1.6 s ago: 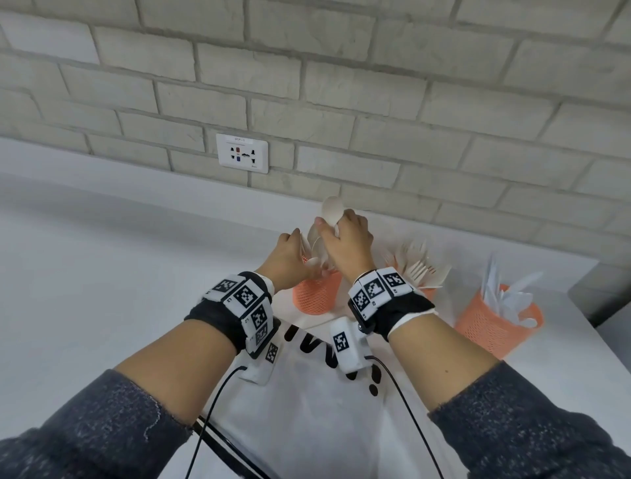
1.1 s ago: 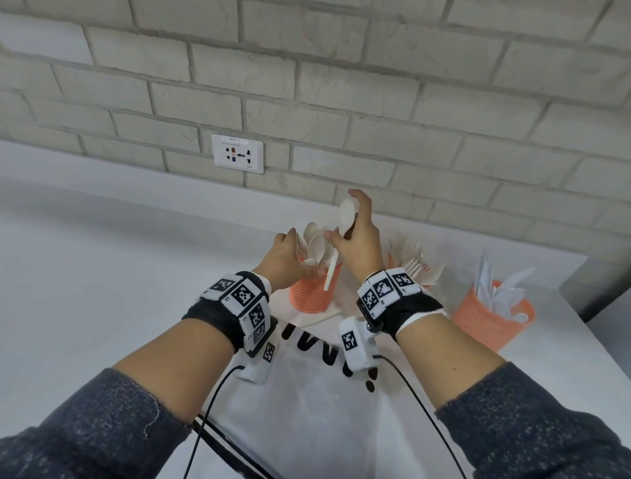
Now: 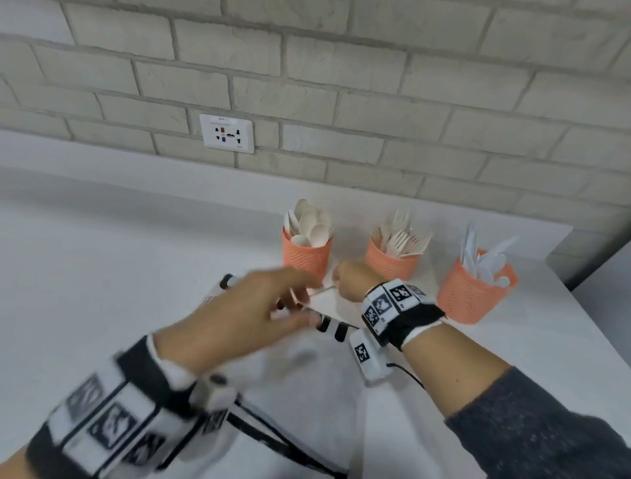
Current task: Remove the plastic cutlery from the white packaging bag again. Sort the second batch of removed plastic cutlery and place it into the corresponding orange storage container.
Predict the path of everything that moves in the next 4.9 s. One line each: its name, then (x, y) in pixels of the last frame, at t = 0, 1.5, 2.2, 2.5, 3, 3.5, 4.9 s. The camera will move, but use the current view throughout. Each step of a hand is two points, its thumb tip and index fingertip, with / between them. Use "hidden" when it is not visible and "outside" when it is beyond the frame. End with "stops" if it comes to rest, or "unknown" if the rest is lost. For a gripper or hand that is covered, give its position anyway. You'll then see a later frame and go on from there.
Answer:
white packaging bag with black trim: (291, 385) (320, 370) (319, 361) (316, 360) (299, 351) (302, 339) (300, 389)
bunch of mixed plastic cutlery: hidden (320, 392) (300, 350) (292, 337) (291, 331) (308, 317) (342, 300)
left hand: (328, 314)/(329, 282) (296, 378)/(315, 366) (265, 339)/(308, 274) (252, 339)/(302, 277) (220, 315)/(275, 277) (221, 293)/(265, 275) (380, 281)/(371, 278)
right hand: (343, 281)/(338, 286) (407, 234)/(404, 222) (327, 383)/(312, 316) (318, 361)/(303, 322) (328, 347)/(300, 306) (325, 352)/(307, 315) (321, 330)/(308, 302)

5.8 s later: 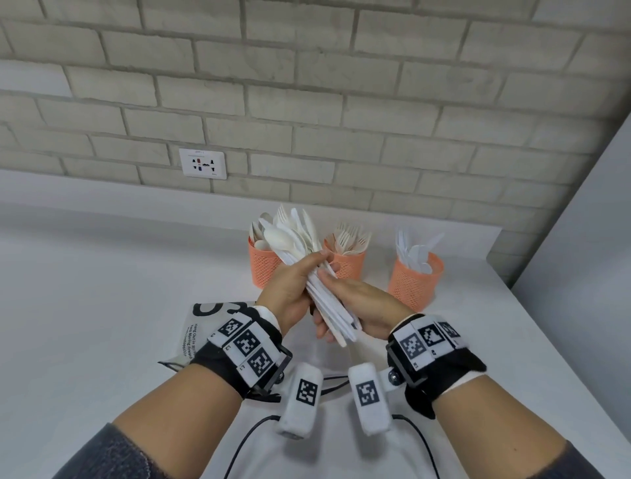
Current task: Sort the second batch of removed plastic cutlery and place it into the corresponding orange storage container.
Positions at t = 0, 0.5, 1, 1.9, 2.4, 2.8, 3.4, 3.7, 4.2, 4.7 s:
bunch of mixed plastic cutlery: (311, 272) (297, 258) (310, 255) (341, 266) (353, 260) (357, 253) (355, 252) (351, 250) (330, 253) (330, 269)
bunch of white plastic knives: hidden (337, 247) (330, 262) (368, 268) (416, 232) (466, 186) (413, 251) stops
left hand: (329, 254)/(333, 255) (323, 250)/(326, 248) (332, 253)/(340, 251) (355, 260)/(360, 257) (366, 267)/(367, 256) (372, 256)/(374, 246) (370, 257)/(372, 243) (366, 252)/(374, 246) (354, 250)/(365, 252) (351, 280)/(363, 271)
right hand: (313, 270)/(307, 303) (350, 263)/(340, 252) (331, 277)/(327, 271) (358, 278)/(348, 269) (406, 251)/(399, 242) (445, 208)/(446, 203) (415, 219)/(419, 212) (385, 218)/(381, 211) (361, 207)/(349, 207) (360, 213)/(360, 218)

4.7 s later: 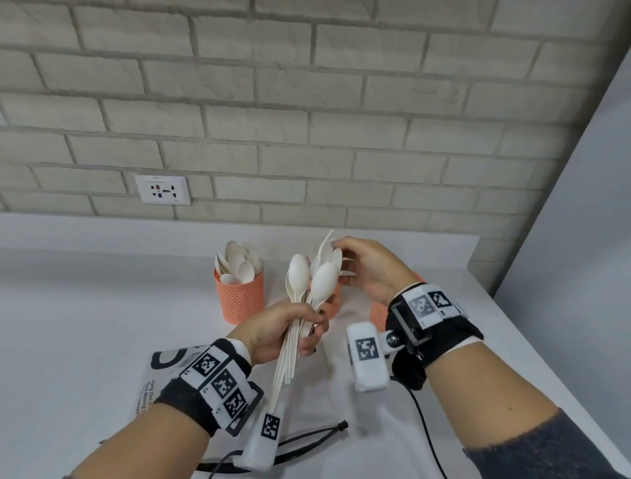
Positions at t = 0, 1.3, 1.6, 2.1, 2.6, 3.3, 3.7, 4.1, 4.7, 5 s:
bunch of mixed plastic cutlery: (301, 306) (311, 295) (302, 303) (269, 304) (250, 296) (252, 301) (246, 294) (224, 281) (184, 265) (220, 275)
bunch of white plastic forks: hidden hidden hidden (301, 265) (289, 261) (285, 258) (294, 243) (279, 288) (294, 288) (327, 177)
left hand: (324, 320)/(338, 305) (331, 289)/(334, 293) (321, 297)/(334, 291) (289, 283)/(293, 265) (270, 275)/(284, 267) (278, 285)/(284, 275) (264, 273)/(268, 268) (240, 256)/(243, 260) (194, 241)/(198, 244) (234, 248)/(239, 262)
right hand: (331, 240)/(331, 246) (392, 230)/(385, 222) (307, 278)/(310, 275) (291, 274)/(292, 265) (280, 276)/(279, 276) (277, 268)/(280, 280) (282, 255)/(290, 256) (259, 322)/(266, 299) (290, 305)/(283, 297) (323, 196)/(322, 183)

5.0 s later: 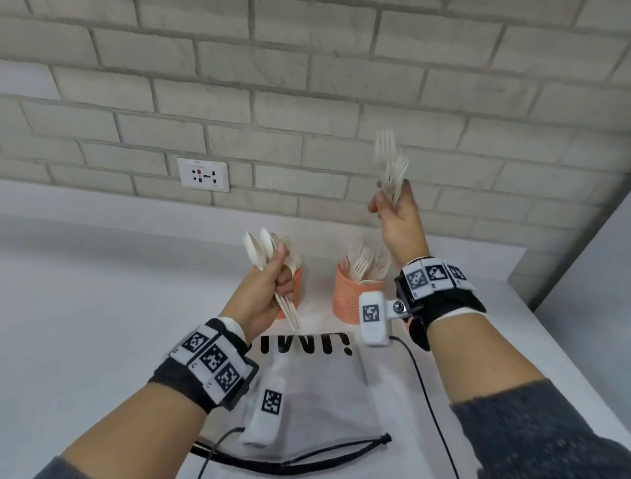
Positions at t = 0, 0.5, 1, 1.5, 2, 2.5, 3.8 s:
white packaging bag with black trim: (301, 395) (301, 395) (301, 395) (301, 395) (301, 395) (301, 395) (239, 437)
bunch of mixed plastic cutlery: (273, 272) (278, 275) (290, 270) (298, 223) (284, 250) (273, 261) (269, 280)
bunch of white plastic forks: (391, 178) (359, 262) hidden hidden hidden (360, 267) (360, 267)
left hand: (284, 243)/(287, 258) (302, 269)/(301, 271) (318, 282)/(315, 279) (282, 281)/(263, 233) (271, 247)/(270, 240) (268, 256)/(258, 245) (250, 344)/(235, 352)
right hand: (379, 197)/(379, 183) (363, 245)/(352, 240) (277, 246)/(283, 234) (321, 191)/(330, 195) (288, 228)/(299, 228) (273, 260)/(272, 233) (283, 383)/(276, 352)

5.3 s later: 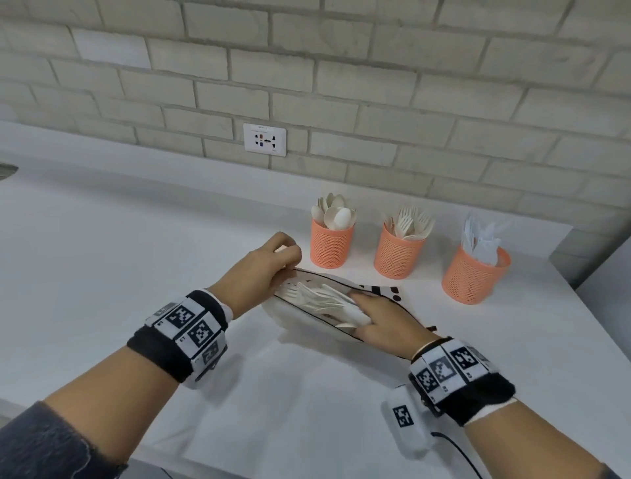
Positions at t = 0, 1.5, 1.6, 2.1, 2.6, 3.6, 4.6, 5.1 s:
white packaging bag with black trim: (330, 316) (354, 316) stops
bunch of mixed plastic cutlery: (327, 301) (391, 271) (384, 270) (398, 270) (415, 265) (418, 263) (357, 242) (333, 235)
left hand: (292, 269)/(293, 269) (376, 270)/(372, 258) (402, 269)/(394, 266) (414, 267)/(408, 275) (436, 249)/(431, 249) (442, 259)/(446, 253) (380, 239)/(382, 238) (360, 229)/(351, 222)
right hand: (346, 325)/(336, 302) (369, 266)/(366, 265) (365, 273)/(359, 264) (377, 280)/(373, 283) (407, 287)/(405, 286) (434, 243)/(431, 237) (394, 298)/(399, 280) (386, 287)/(394, 282)

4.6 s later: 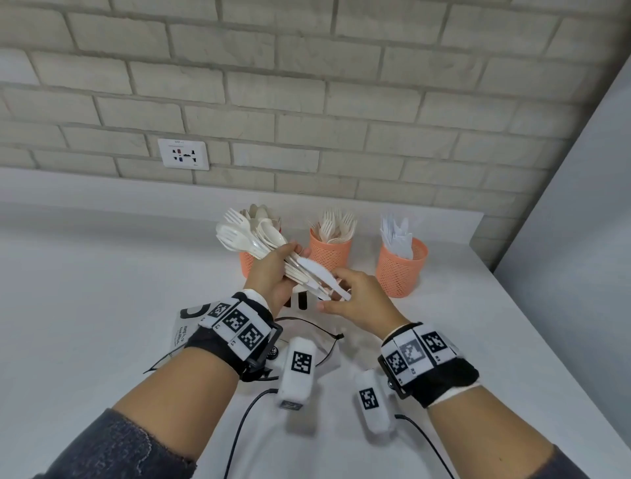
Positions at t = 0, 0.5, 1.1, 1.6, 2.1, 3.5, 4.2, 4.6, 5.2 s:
bunch of mixed plastic cutlery: (274, 253) (252, 248) (237, 245) (246, 251) (263, 248) (341, 257) (316, 256) (306, 260) (284, 251)
bunch of white plastic knives: (325, 277) (317, 275) (310, 250) (313, 268) (337, 277) (402, 236) stops
white plastic fork: hidden hidden hidden hidden hidden hidden (318, 229) (333, 233) (312, 236)
left hand: (298, 247)/(298, 245) (277, 238)/(271, 232) (263, 238)/(261, 232) (271, 235)/(272, 232) (286, 228)/(287, 234) (368, 263)/(364, 262) (348, 280)/(346, 260) (323, 248)/(334, 259) (299, 250)/(319, 244)
right hand: (313, 305)/(318, 286) (305, 295)/(313, 288) (300, 269)/(304, 268) (319, 294)/(319, 289) (334, 295)/(326, 294) (414, 200)/(427, 177) (318, 239)/(322, 250) (328, 221)/(327, 230) (294, 252)/(293, 247)

